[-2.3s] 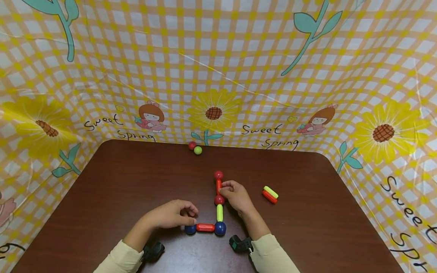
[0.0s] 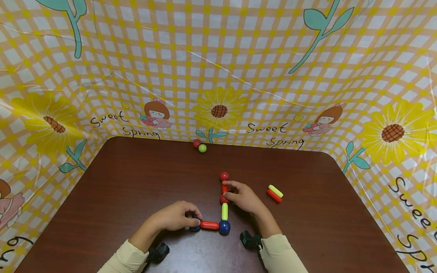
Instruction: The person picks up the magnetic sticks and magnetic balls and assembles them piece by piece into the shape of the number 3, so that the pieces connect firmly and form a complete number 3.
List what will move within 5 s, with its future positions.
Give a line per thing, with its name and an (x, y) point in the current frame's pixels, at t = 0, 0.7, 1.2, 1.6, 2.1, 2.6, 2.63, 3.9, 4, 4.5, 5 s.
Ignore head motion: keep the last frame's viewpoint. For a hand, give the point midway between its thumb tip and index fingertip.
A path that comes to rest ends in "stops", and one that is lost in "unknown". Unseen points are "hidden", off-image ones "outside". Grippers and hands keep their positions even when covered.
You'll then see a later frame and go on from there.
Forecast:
red magnetic stick: (274, 196) (274, 196) (274, 196) (274, 196) (273, 197) (269, 197) (268, 197) (219, 170) (217, 170) (214, 172) (214, 173)
right hand: (234, 188) (234, 188) (261, 186) (284, 191) (282, 197) (279, 197) (278, 197) (230, 171) (228, 171) stops

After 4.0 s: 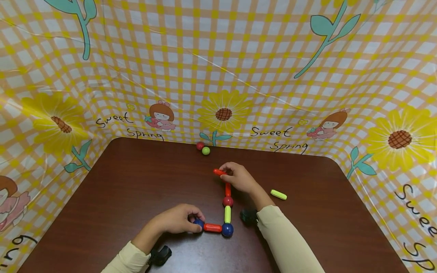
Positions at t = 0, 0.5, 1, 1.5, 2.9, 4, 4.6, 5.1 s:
green magnetic ball: (206, 151) (206, 151) (206, 151) (206, 151) (207, 154) (203, 158) (207, 171) (208, 172)
left hand: (215, 225) (215, 224) (215, 225) (211, 205) (221, 156) (218, 157) (220, 170) (222, 171)

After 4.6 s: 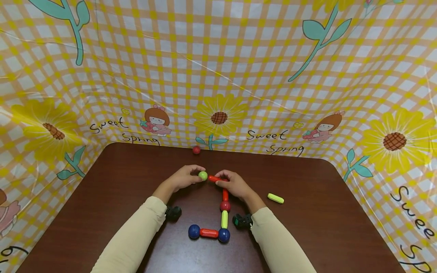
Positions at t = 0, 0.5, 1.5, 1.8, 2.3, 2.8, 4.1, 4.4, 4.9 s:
yellow-green magnetic stick: (276, 198) (276, 198) (276, 198) (276, 198) (275, 198) (274, 198) (247, 193) (233, 194) (217, 199)
right hand: (227, 179) (227, 180) (230, 176) (243, 174) (275, 186) (283, 193) (257, 193) (242, 194) (227, 198)

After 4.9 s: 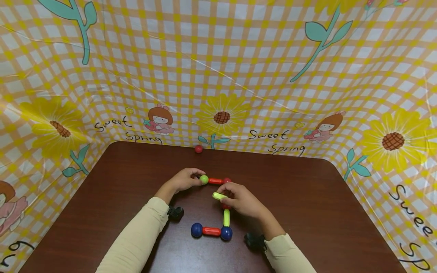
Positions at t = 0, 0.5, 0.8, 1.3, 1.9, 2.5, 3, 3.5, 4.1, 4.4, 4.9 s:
red magnetic ball: (199, 149) (199, 149) (199, 149) (199, 149) (199, 149) (199, 149) (199, 149) (199, 148) (200, 151) (199, 152) (199, 160)
left hand: (216, 178) (217, 178) (216, 178) (216, 178) (216, 178) (215, 172) (208, 154) (209, 149) (213, 152) (213, 151) (213, 159)
right hand: (230, 196) (228, 198) (228, 198) (227, 198) (228, 198) (232, 196) (236, 196) (236, 198) (236, 203) stops

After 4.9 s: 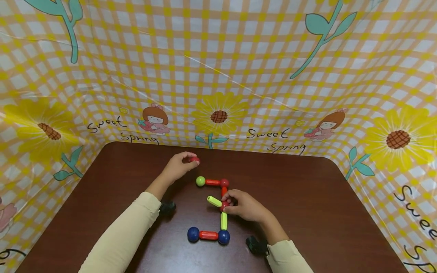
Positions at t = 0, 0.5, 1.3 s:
red magnetic ball: (195, 161) (199, 186) (203, 196)
left hand: (211, 160) (214, 185) (218, 195)

